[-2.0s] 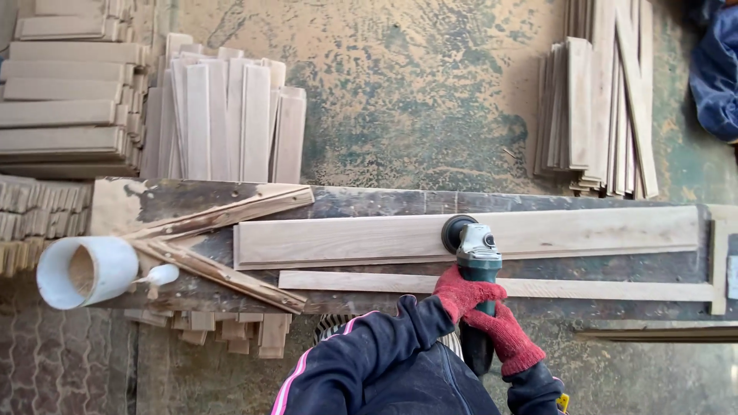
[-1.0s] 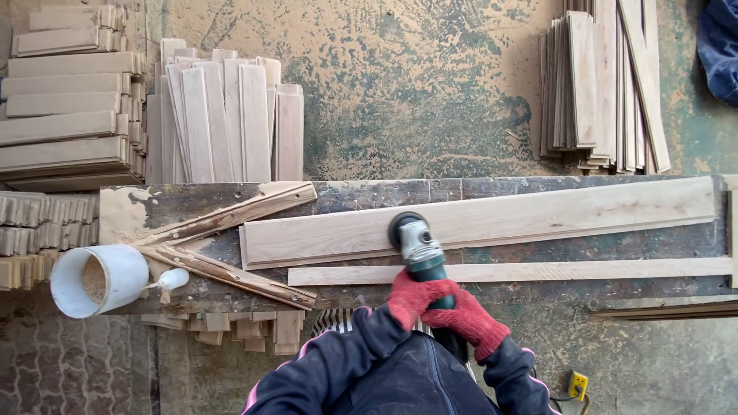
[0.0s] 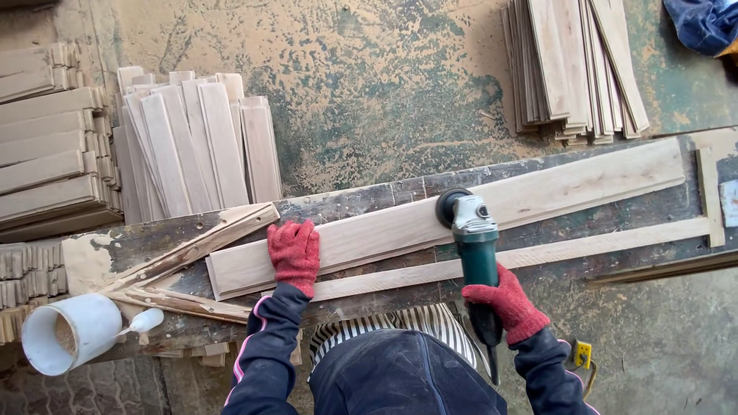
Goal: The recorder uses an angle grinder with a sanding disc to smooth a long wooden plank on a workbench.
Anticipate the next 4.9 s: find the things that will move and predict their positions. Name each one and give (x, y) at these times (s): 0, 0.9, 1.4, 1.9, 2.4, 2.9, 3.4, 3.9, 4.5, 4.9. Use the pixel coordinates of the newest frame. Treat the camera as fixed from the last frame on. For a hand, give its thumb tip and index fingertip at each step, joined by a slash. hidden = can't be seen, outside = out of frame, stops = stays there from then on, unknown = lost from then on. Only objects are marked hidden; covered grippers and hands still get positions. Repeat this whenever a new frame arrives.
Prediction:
teal angle grinder: (476, 251) (488, 271) (428, 288) (467, 278) (372, 294) (467, 262) (358, 283) (460, 270) (432, 284) (436, 285)
long pale wooden plank: (450, 218) (448, 233) (454, 229) (451, 231) (458, 229) (450, 234) (457, 229) stops
left hand: (319, 234)/(313, 222) (320, 238)/(317, 224) (322, 237)/(319, 224) (321, 242)/(319, 229) (309, 237)/(309, 217) (311, 239)/(310, 219) (302, 245)/(291, 228) (300, 248)/(287, 230) stops
right hand: (451, 296)/(466, 277) (456, 313)/(476, 286) (401, 329)/(419, 297) (431, 306)/(452, 285) (358, 338)/(373, 298) (441, 292)/(456, 272) (341, 325)/(356, 286) (434, 295)/(449, 279) (405, 318)/(421, 290) (412, 321)/(428, 293)

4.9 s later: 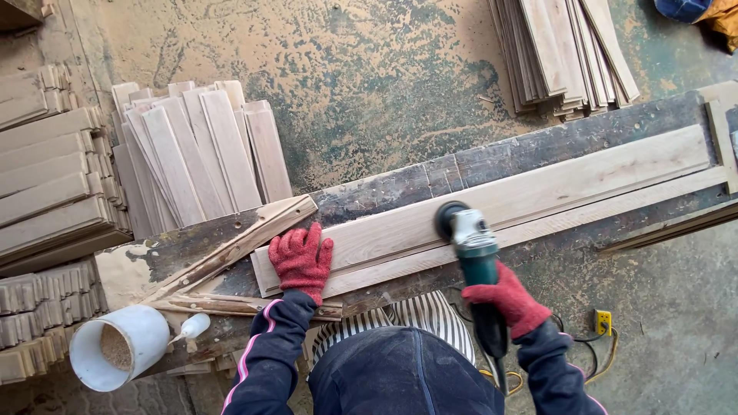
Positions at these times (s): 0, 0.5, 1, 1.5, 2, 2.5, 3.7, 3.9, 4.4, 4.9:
teal angle grinder: (477, 262) (436, 262) (359, 281) (463, 256) (382, 274) (434, 247) (507, 255) (487, 256) (402, 257) (605, 250)
long pale wooden plank: (482, 209) (492, 206) (489, 220) (496, 215) (496, 202) (489, 202) (492, 200) (506, 192) (500, 194) (471, 210)
left hand: (334, 239)/(319, 223) (303, 265)/(268, 248) (292, 282)/(277, 269) (285, 284)/(275, 272) (280, 280)/(271, 268) (271, 277)/(266, 266) (285, 273)/(284, 235) (292, 261)/(287, 231) (288, 260)/(284, 231) (373, 227)/(359, 207)
right hand: (459, 299)/(468, 271) (418, 304)/(427, 272) (350, 328)/(357, 288) (442, 290)/(452, 269) (372, 318)/(373, 280) (425, 282)/(428, 259) (486, 287)/(495, 265) (473, 299)/(477, 269) (404, 301)/(400, 263) (583, 273)/(580, 254)

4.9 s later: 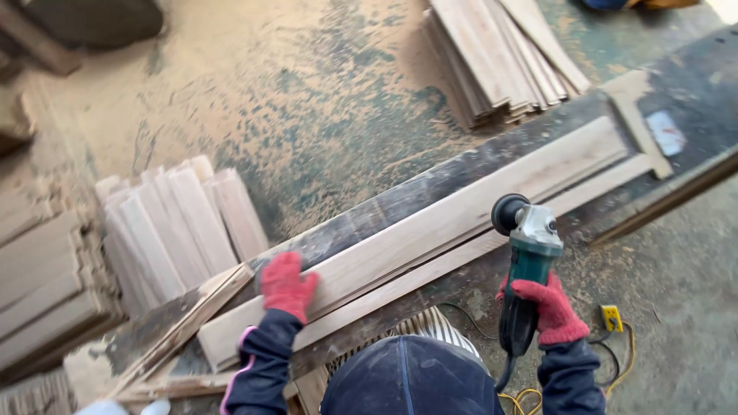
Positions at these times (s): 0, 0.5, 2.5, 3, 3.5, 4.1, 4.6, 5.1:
teal angle grinder: (532, 261) (566, 356) hidden (570, 300) (580, 288) (588, 300) (512, 308) (433, 317)
long pale wooden plank: (421, 235) (410, 202) (434, 21) stops
long pale wooden plank: hidden hidden (413, 201) (337, 255) (332, 249) (335, 261) (392, 244) (379, 247)
left hand: (314, 277)/(297, 260) (388, 240)/(364, 197) (420, 216)/(409, 221) (365, 254)/(365, 249) (364, 250)/(367, 265) (399, 224)/(385, 213) (288, 314)/(265, 313) (185, 360)/(179, 354)
right hand: (512, 289)/(512, 267) (549, 380)/(542, 354) unknown

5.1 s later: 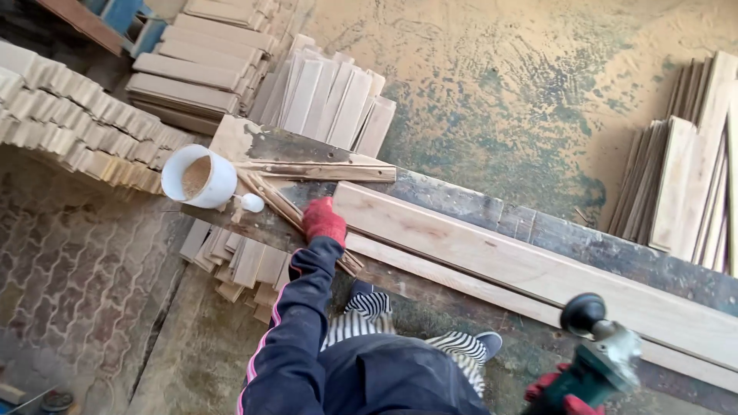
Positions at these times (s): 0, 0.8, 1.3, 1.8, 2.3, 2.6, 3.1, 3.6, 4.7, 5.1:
teal angle grinder: (596, 369) (446, 267) (484, 279) (465, 267) (441, 252) (436, 245) (412, 233) (377, 219) (372, 225) (445, 250)
left hand: (333, 214)/(329, 206) (455, 289)/(459, 277) (492, 313)/(489, 287) (474, 300)/(468, 279) (449, 278)/(446, 267) (430, 281)/(438, 273) (413, 272)/(421, 263) (382, 255)/(390, 247) (393, 248)/(398, 248) (446, 287)/(453, 280)
right hand: (569, 402)/(563, 366) (429, 329)/(437, 312) (457, 336)/(466, 323) (438, 322)/(449, 310) (417, 304)/(427, 293) (415, 296)/(434, 283) (396, 287)/(405, 273) (367, 271)/(376, 255) (346, 271)/(358, 257) (421, 301)/(432, 282)

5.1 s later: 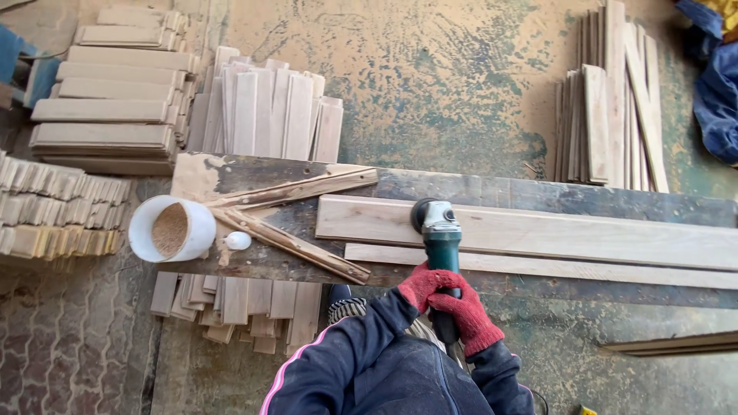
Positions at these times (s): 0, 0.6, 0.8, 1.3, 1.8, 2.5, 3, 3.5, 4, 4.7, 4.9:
teal angle grinder: (442, 246) (464, 251) (420, 236) (347, 226) (444, 245) (349, 226) (377, 229) (383, 231) (411, 242) (351, 251) (396, 255)
left hand: (454, 281)/(455, 272) (475, 286)/(473, 277) (433, 269)/(434, 260) (371, 242)/(376, 241) (465, 279)/(457, 269) (374, 243)/(378, 240) (404, 252)/(395, 242) (411, 252)/(400, 243) (430, 269)/(424, 260) (380, 265)/(368, 262) (417, 281)/(411, 272)
right hand: (435, 301)/(437, 280) (451, 301)/(453, 288) (415, 290)/(418, 270) (333, 283)/(337, 267) (417, 301)/(427, 288) (344, 286)/(346, 269) (359, 292)/(369, 278) (372, 292)/(383, 275) (410, 297)/(412, 285) (348, 311)/(359, 290) (399, 313)/(399, 301)

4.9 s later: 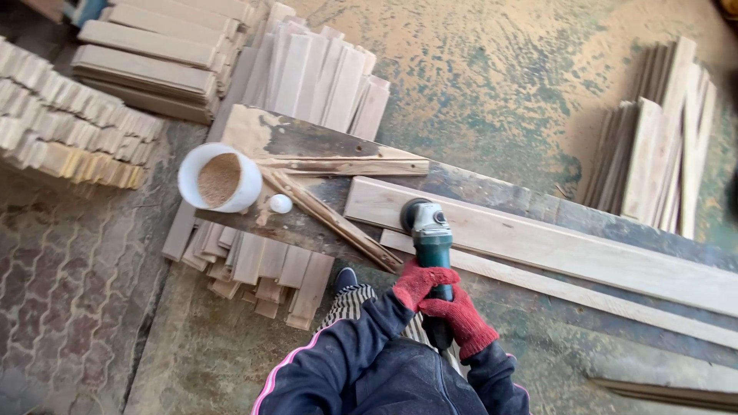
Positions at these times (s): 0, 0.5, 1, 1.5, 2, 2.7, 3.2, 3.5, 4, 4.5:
teal angle grinder: (432, 248) (446, 256) (387, 234) (479, 239) (381, 211) (381, 221) (373, 226) (395, 207) (398, 203) (483, 239)
left hand: (451, 277)/(444, 268) (464, 287)/(458, 275) (414, 255)/(404, 248) (494, 270)/(481, 254) (406, 225)/(395, 222) (408, 236)/(396, 232) (403, 239)/(388, 238) (417, 223)/(406, 219) (421, 219)/(411, 214) (497, 268)/(488, 259)
right hand: (428, 306)/(428, 294) (438, 314)/(437, 302) (382, 294)/(393, 275) (449, 291)/(458, 283) (377, 270)/(385, 256) (380, 281)/(389, 265) (378, 287)/(386, 269) (390, 266)/(398, 253) (388, 263)/(397, 250) (466, 282)/(461, 279)

